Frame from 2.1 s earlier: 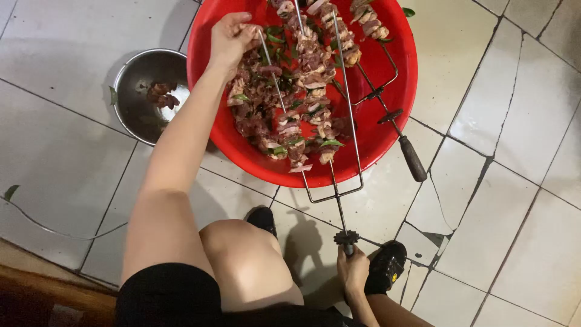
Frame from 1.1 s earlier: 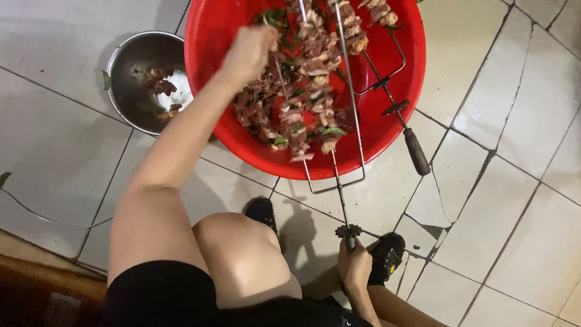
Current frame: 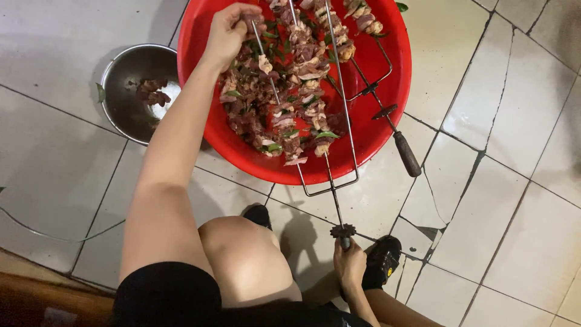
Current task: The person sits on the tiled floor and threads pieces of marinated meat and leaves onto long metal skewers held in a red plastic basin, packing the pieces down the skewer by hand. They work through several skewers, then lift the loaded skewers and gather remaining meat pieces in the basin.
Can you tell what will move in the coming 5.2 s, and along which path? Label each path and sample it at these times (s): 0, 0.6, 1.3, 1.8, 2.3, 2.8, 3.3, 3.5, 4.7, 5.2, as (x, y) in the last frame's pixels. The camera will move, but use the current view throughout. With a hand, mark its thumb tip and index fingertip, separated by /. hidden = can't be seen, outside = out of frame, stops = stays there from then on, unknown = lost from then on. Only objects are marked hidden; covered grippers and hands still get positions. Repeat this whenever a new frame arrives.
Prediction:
pale fatty meat piece: (265, 64) (276, 65) (280, 73) (274, 66) (268, 70) (268, 67) hidden hidden hidden hidden
dark red meat piece: (253, 21) (274, 50) (278, 61) (271, 55) (265, 60) (266, 57) (274, 64) (271, 64) hidden hidden
green leaf: hidden hidden hidden (258, 7) (249, 1) (257, 7) (278, 54) (277, 59) hidden hidden
marbled meat piece: hidden hidden hidden hidden hidden hidden hidden hidden (252, 31) (262, 17)
left hand: (245, 19)/(258, 10) (266, 51)/(279, 50) (248, 43)/(249, 38) (256, 21)/(259, 17) (254, 6)/(264, 11) (251, 9)/(260, 4) (252, 35)/(254, 31) (247, 64)/(245, 55) (245, 20)/(249, 19) (259, 9)/(265, 2)

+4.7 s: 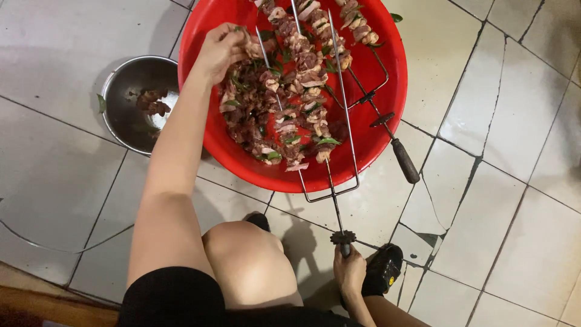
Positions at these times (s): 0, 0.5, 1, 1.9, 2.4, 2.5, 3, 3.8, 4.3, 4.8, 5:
marbled meat piece: (250, 45) (259, 32) (252, 54) (253, 34) (265, 55) (264, 56) (262, 55) hidden hidden hidden hidden
reddish meat piece: hidden hidden hidden hidden hidden (254, 79) (253, 37) (267, 67) stops
left hand: (242, 35)/(246, 34) (256, 25)/(261, 18) (256, 59)/(259, 44) (245, 33)/(255, 26) (254, 41)/(239, 38) (249, 47)/(259, 62) (252, 35)/(258, 31) (258, 65)/(272, 60) (250, 59)/(255, 49) (250, 29)/(257, 26) (249, 27)/(261, 24)

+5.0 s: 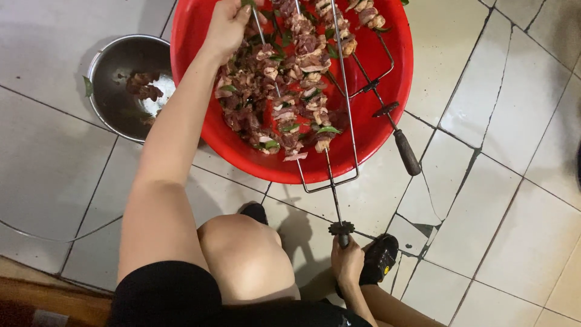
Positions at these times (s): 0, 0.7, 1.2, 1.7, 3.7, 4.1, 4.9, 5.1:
large dark red meat piece: hidden hidden (246, 37) (245, 10) (250, 6) (257, 7) (265, 46) (265, 46)
left hand: (247, 6)/(260, 3) (233, 53)/(238, 39) (236, 37)/(237, 33) (239, 7)/outside (243, 2)/outside (249, 4)/(249, 3) (233, 43)/(235, 32) (231, 63)/(229, 61)

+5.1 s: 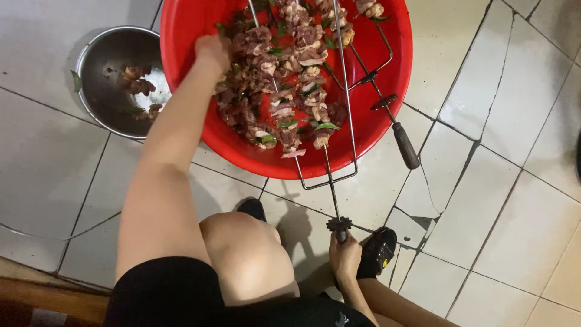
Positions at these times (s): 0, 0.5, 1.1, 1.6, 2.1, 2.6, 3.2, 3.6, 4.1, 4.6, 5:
small fatty meat piece: hidden hidden outside outside outside (248, 6) (265, 47) hidden hidden hidden hidden
stringy fatty meat piece: hidden hidden hidden hidden hidden hidden (241, 51) (237, 50) (244, 4) outside (265, 39)
left hand: (223, 56)/(222, 53) (225, 52)/(225, 46) outside outside outside outside (247, 59)/(250, 39) (233, 41)/(232, 40) (244, 0)/outside outside (247, 25)/(267, 22)

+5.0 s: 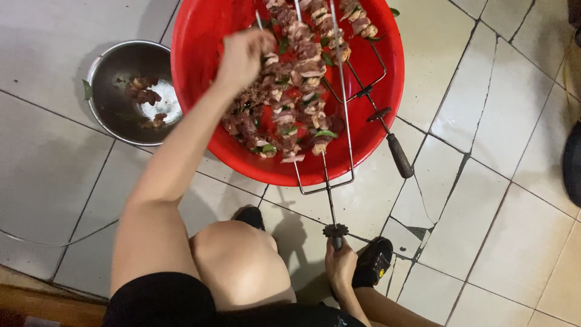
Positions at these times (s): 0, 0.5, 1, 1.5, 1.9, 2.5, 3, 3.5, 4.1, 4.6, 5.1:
three-pronged metal skewer with gear handle: (319, 126) (325, 112) (320, 122) (327, 137) (326, 141) (322, 135) (323, 135) (322, 135) (320, 127) (320, 117) (321, 114)
meat chunk with leaf: hidden hidden hidden hidden hidden (250, 15) (263, 16) (265, 12) (261, 38) hidden hidden
left hand: (251, 41)/(270, 38) (246, 16)/(271, 13) (232, 12)/(252, 3) (243, 47)/(244, 52) (236, 60)/(239, 53) (240, 11)/(247, 4) (252, 14)/(266, 4) (255, 14)/(267, 2) (234, 23)/(257, 18) (259, 60)/(267, 49) (271, 79)/(274, 74)
right hand: (332, 238)/(335, 240) (333, 226)/(336, 229) (324, 230)/(325, 229) (327, 239)/(332, 247) (330, 239)/(334, 247) (329, 238)/(334, 247) (329, 239)/(334, 243) (330, 238)/(333, 244) (329, 231)/(334, 237) (324, 226)/(327, 232) (323, 226)/(324, 230)

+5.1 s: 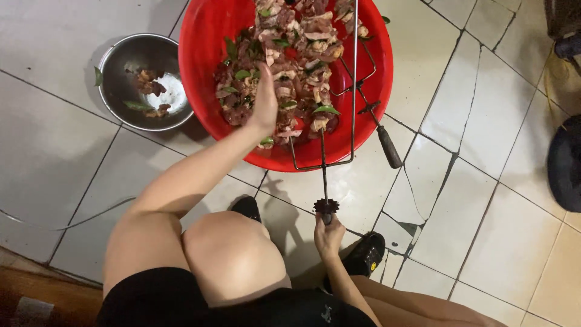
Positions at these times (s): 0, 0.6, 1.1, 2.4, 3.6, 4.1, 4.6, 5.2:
three-pronged metal skewer with gear handle: (320, 103) (322, 113) (312, 111) (282, 144) (294, 135) stops
pink and white meat piece: hidden hidden hidden (220, 49) (233, 48) (237, 30) (244, 45) (234, 37)
left hand: (276, 65)/(278, 64) (241, 4)/outside (260, 34)/(255, 35) (228, 60)/(227, 54) (234, 45)/(234, 41) (234, 27)/(236, 21) (241, 37)/(245, 37) (232, 38)/(241, 34)
right hand: (320, 212)/(320, 217) (326, 216)/(330, 222) (329, 225)/(331, 232) (309, 246)/(313, 254) (312, 238)/(317, 247) (314, 238)/(320, 246) stops

